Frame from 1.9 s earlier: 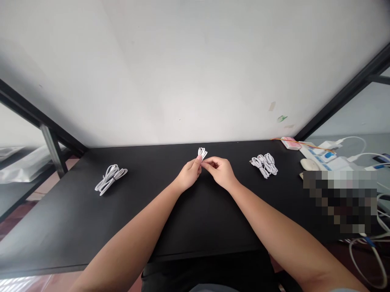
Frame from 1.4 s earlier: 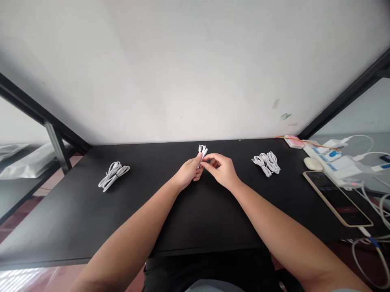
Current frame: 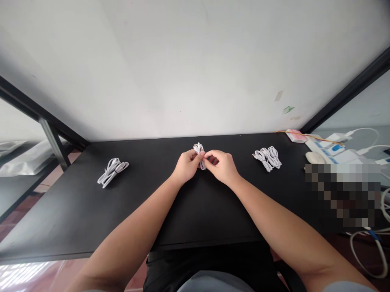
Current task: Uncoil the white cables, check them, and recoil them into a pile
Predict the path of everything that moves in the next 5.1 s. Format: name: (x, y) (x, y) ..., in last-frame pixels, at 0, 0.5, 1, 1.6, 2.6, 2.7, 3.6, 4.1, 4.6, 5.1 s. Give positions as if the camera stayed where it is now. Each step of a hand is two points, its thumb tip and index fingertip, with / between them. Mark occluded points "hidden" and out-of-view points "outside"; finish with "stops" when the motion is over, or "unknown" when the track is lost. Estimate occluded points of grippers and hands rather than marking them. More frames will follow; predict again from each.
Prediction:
right hand: (204, 160)/(204, 161) (205, 159)/(205, 162) (205, 159)/(205, 161) (210, 154)/(209, 153) (202, 159)/(203, 158) (203, 159)/(203, 157) (203, 159)/(203, 155) (202, 160)/(204, 156) stops

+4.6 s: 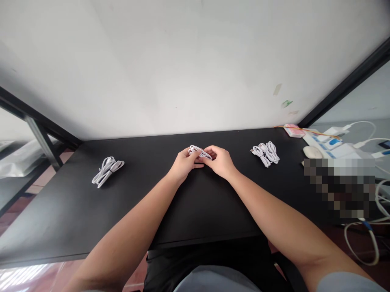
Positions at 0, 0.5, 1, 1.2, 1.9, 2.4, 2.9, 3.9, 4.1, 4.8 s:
coiled white cable: (200, 152) (200, 155) (200, 157) (201, 158) (201, 159) (201, 160) (201, 161) (201, 159) (202, 156) (201, 156)
left hand: (202, 150)/(203, 152) (203, 149)/(202, 154) (203, 152)/(200, 156) (203, 154)/(200, 157) (201, 155)/(198, 158) (202, 157)/(201, 166) (201, 159)/(200, 165) (202, 156)/(202, 162) (205, 157)/(204, 157) (205, 156)/(203, 157)

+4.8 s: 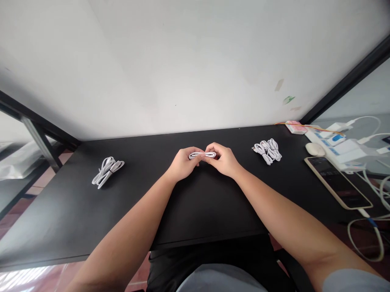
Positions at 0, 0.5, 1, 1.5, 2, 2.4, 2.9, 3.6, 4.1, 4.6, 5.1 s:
right hand: (203, 158)/(206, 156) (204, 155)/(205, 152) (208, 157)/(206, 156) (208, 156)/(206, 156) (205, 159)/(205, 156) (205, 156)/(206, 152) (205, 154)/(206, 152) (203, 155)/(205, 153) (202, 155)/(204, 154) (203, 153)/(206, 152) (205, 153)/(209, 148)

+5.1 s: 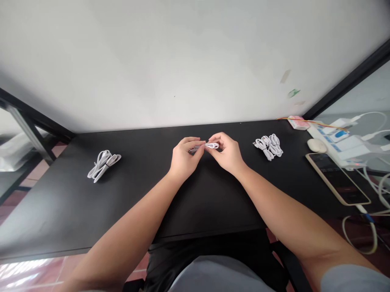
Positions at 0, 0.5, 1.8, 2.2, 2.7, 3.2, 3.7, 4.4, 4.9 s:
coiled white cable: (206, 146) (205, 147) (203, 148) (201, 147) (203, 148) (237, 146) (256, 149) (255, 145) (260, 148)
left hand: (204, 147)/(206, 143) (204, 145)/(204, 144) (205, 147)/(204, 147) (203, 147)/(202, 145) (199, 141)/(200, 144) (199, 144)/(199, 146) (199, 146)/(199, 148) (199, 146)/(199, 149) (196, 145)/(198, 148)
right hand: (205, 147)/(210, 143) (204, 149)/(213, 142) (204, 151)/(207, 146) (204, 153)/(207, 145) (207, 146)/(209, 145) (240, 146)/(242, 146) (265, 150)/(264, 151) (255, 146)/(257, 149) (200, 142)/(199, 141)

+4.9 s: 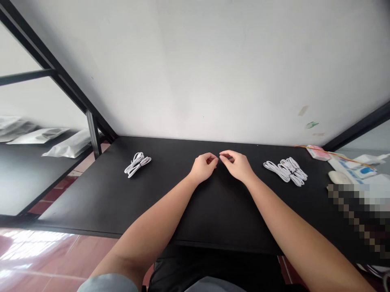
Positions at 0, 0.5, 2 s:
left hand: (218, 160)/(218, 162) (214, 164)/(212, 155) (203, 168)/(200, 159)
right hand: (222, 158)/(220, 156) (216, 168)/(217, 156) (216, 168)/(217, 156)

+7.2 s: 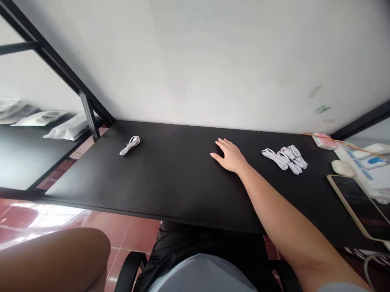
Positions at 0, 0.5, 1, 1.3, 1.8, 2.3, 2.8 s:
coiled white cable with black tie: hidden hidden hidden (152, 152) (200, 146) (211, 149) (212, 147)

